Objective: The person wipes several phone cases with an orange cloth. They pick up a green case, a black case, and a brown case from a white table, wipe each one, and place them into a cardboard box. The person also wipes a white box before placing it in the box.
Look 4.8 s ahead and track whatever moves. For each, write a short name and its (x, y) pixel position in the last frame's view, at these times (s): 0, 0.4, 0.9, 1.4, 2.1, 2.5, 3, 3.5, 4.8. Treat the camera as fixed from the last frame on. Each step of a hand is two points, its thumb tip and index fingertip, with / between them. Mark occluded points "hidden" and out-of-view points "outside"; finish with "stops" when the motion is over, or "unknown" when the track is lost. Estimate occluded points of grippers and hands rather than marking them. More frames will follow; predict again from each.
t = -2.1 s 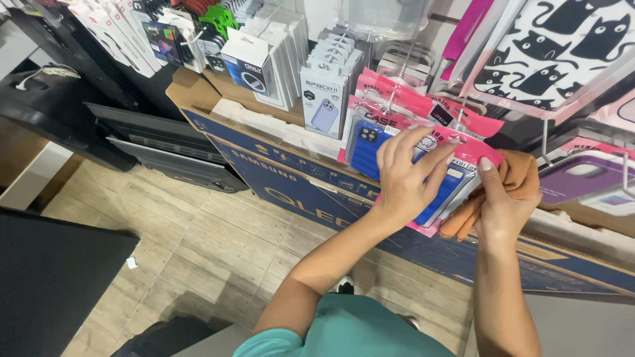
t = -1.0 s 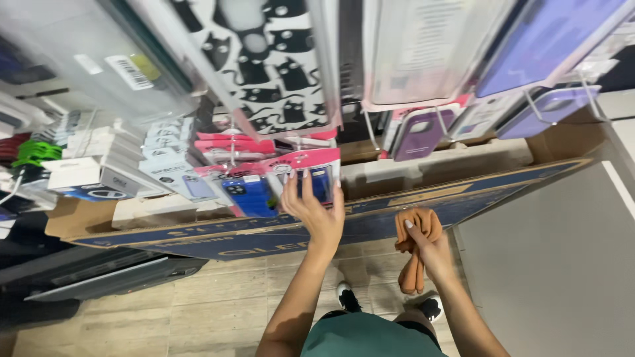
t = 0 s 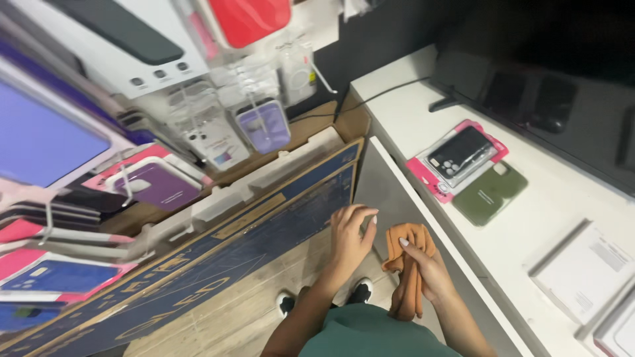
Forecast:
orange cloth: (408, 266) (467, 290) (489, 295) (495, 290) (504, 267) (514, 261) (555, 272) (476, 253) (450, 260)
black phone case in pink packet: (457, 157) (457, 157) (461, 152) (477, 139) (453, 243) (476, 220) (470, 215) (490, 218) (475, 217)
left hand: (372, 219)/(377, 213) (427, 185)/(415, 167) (429, 170)/(415, 184) (437, 132)/(425, 144) (464, 182)/(452, 190) (464, 229)/(467, 201) (447, 212)/(451, 193) (456, 227)/(464, 202) (428, 219)/(440, 207)
right hand: (401, 240)/(399, 234) (479, 268)/(475, 260) (507, 274)/(500, 266) (529, 272)/(525, 259) (471, 262)/(476, 263) (495, 246)/(504, 245) (538, 278)/(541, 252) (445, 264)/(459, 238) (418, 274)/(430, 241)

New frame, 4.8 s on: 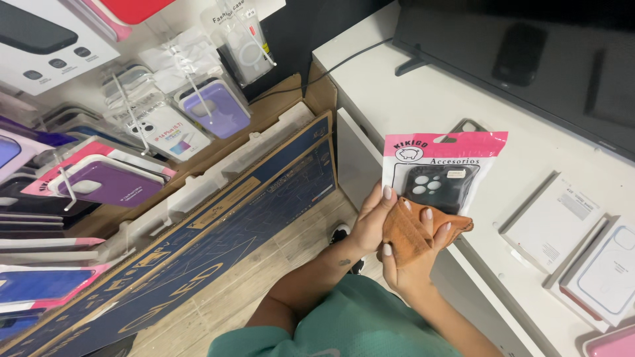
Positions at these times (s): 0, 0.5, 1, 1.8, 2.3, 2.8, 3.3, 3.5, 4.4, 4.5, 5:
orange cloth: (417, 228) (429, 212) (337, 223) (227, 319) (212, 287) (195, 264) (203, 247) (223, 252) (308, 245) (321, 245) (416, 237)
black phone case in pink packet: (437, 183) (390, 178) (315, 194) (198, 252) (172, 241) (154, 212) (122, 194) (126, 188) stops
left hand: (390, 189)/(404, 176) (345, 181)/(348, 159) (274, 200)/(270, 183) (128, 284)/(133, 265) (82, 270)/(50, 269) (65, 234)/(32, 229) (67, 205)/(40, 201) (77, 199)/(50, 196) (253, 216)/(244, 201) (289, 216)/(281, 190) (417, 178)/(416, 169)
right hand: (386, 244)/(397, 211) (444, 167)/(428, 174) (303, 159)/(283, 156) (201, 302)/(201, 271) (193, 282)/(194, 250) (174, 253)/(184, 234) (176, 235)/(196, 217) (201, 235)/(222, 215) (313, 231)/(309, 217) (327, 231)/(322, 219) (429, 230)/(420, 218)

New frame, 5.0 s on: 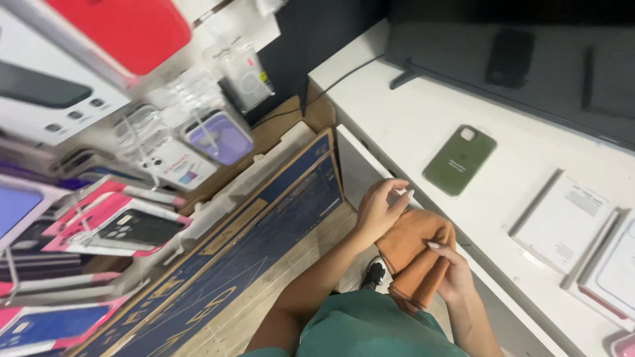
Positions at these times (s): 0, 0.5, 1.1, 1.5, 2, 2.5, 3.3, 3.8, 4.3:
orange cloth: (417, 253) (484, 266) (515, 230) (483, 208) (503, 193) (401, 207) (398, 212) (456, 175) (476, 200)
olive green phone case: (459, 160) (459, 158) (497, 188) (438, 181) (407, 181) (393, 163) (394, 160) (421, 229) (436, 199)
left hand: (409, 194)/(407, 185) (471, 188)/(450, 149) (498, 227)/(482, 177) (424, 168)/(428, 150) (381, 155)/(424, 152) (360, 165)/(409, 157) (354, 147)/(404, 140) (423, 185)/(448, 196) (443, 213)/(448, 172)
right hand: (429, 244)/(420, 233) (510, 261)/(502, 246) (504, 206)/(505, 190) (452, 198)/(467, 182) (514, 204)/(515, 194) (385, 246)/(386, 198) (375, 250)/(378, 213) (420, 204)/(431, 170) (455, 217)/(470, 174)

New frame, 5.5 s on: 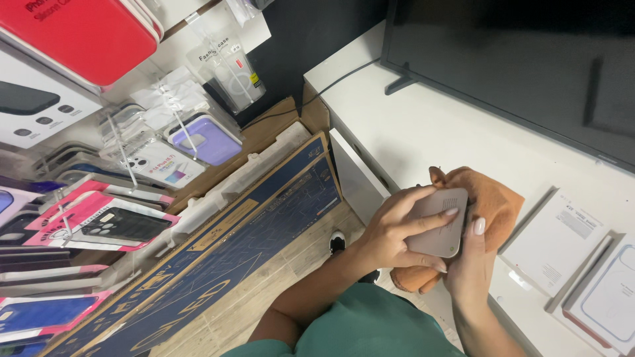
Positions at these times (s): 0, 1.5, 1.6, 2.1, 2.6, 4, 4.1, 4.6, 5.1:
orange cloth: (484, 208) (424, 212) (442, 207) (447, 203) (457, 208) (426, 199) (417, 212) (453, 182) (417, 214)
olive green phone case: (435, 223) (432, 183) (431, 186) (429, 200) (426, 217) (418, 177) (417, 174) (413, 209) (398, 194)
left hand: (446, 267)/(451, 214) (395, 225)/(422, 227) (394, 217)/(426, 222) (411, 216)/(436, 206) (418, 221)/(439, 200) (397, 200)/(421, 203) (391, 190)/(422, 193) (413, 202)/(435, 189) (371, 166)/(419, 169)
right hand: (479, 214)/(452, 184) (392, 242)/(411, 208) (399, 236)/(432, 199) (407, 236)/(426, 204) (421, 216)/(422, 195) (400, 224)/(413, 191) (391, 235)/(404, 203) (428, 198)/(435, 173) (397, 235)/(384, 239)

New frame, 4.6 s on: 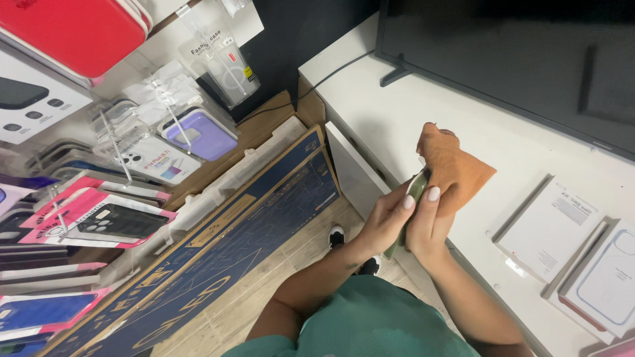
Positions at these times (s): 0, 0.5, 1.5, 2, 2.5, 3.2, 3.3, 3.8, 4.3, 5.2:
orange cloth: (451, 171) (415, 204) (445, 187) (450, 228) (431, 236) (425, 220) (428, 216) (464, 159) (468, 211) (451, 186)
olive green phone case: (412, 198) (397, 184) (412, 180) (407, 174) (396, 162) (414, 161) (416, 161) (421, 220) (431, 186) (449, 185)
left hand: (412, 192)/(434, 178) (369, 157)/(417, 159) (401, 158)/(416, 143) (379, 134)/(414, 144) (371, 149)/(378, 124) (402, 137)/(411, 135) (402, 137)/(429, 138) (430, 173)/(441, 157) (414, 157)/(433, 151) (431, 185)/(461, 188)
right hand: (427, 187)/(433, 162) (396, 225)/(383, 230) (419, 206)/(414, 200) (429, 236)/(413, 245) (419, 245)/(398, 270) (408, 248)/(409, 233) (410, 237)/(404, 228) (435, 192)/(426, 190) (458, 209)/(448, 205) (426, 208)/(439, 172)

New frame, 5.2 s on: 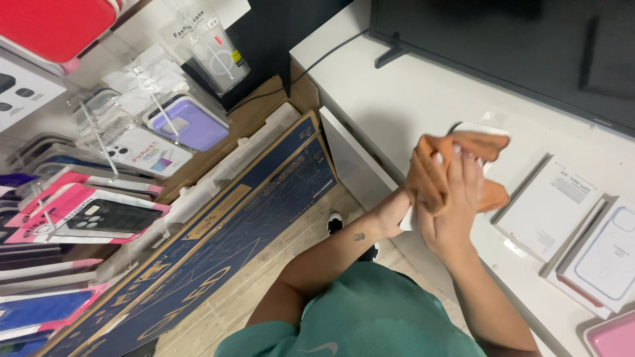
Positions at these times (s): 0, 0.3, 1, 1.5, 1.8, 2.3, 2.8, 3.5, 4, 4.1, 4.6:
orange cloth: (449, 169) (471, 160) (408, 213) (377, 243) (354, 230) (269, 246) (230, 272) (235, 240) (215, 206) (213, 203) (210, 181)
olive green phone case: (446, 169) (431, 172) (427, 152) (390, 164) (335, 168) (229, 204) (181, 238) (167, 210) (154, 177) (151, 171) (158, 164)
left hand: (428, 169)/(458, 171) (425, 167)/(451, 153) (394, 160)/(437, 148) (375, 188)/(351, 153) (301, 195)/(288, 164) (203, 226)/(216, 213) (142, 259)/(157, 245) (101, 225)/(60, 208) (123, 201)/(70, 188) (130, 203)/(78, 189) (167, 207)/(117, 190)
right hand: (423, 193)/(437, 155) (439, 180)/(441, 151) (377, 243)/(392, 227) (398, 181)/(400, 150) (355, 177)/(352, 154) (251, 211)/(253, 190) (211, 267)/(215, 245) (218, 221)/(223, 189) (190, 191)/(200, 170) (184, 186)/(195, 168) (179, 174)/(192, 165)

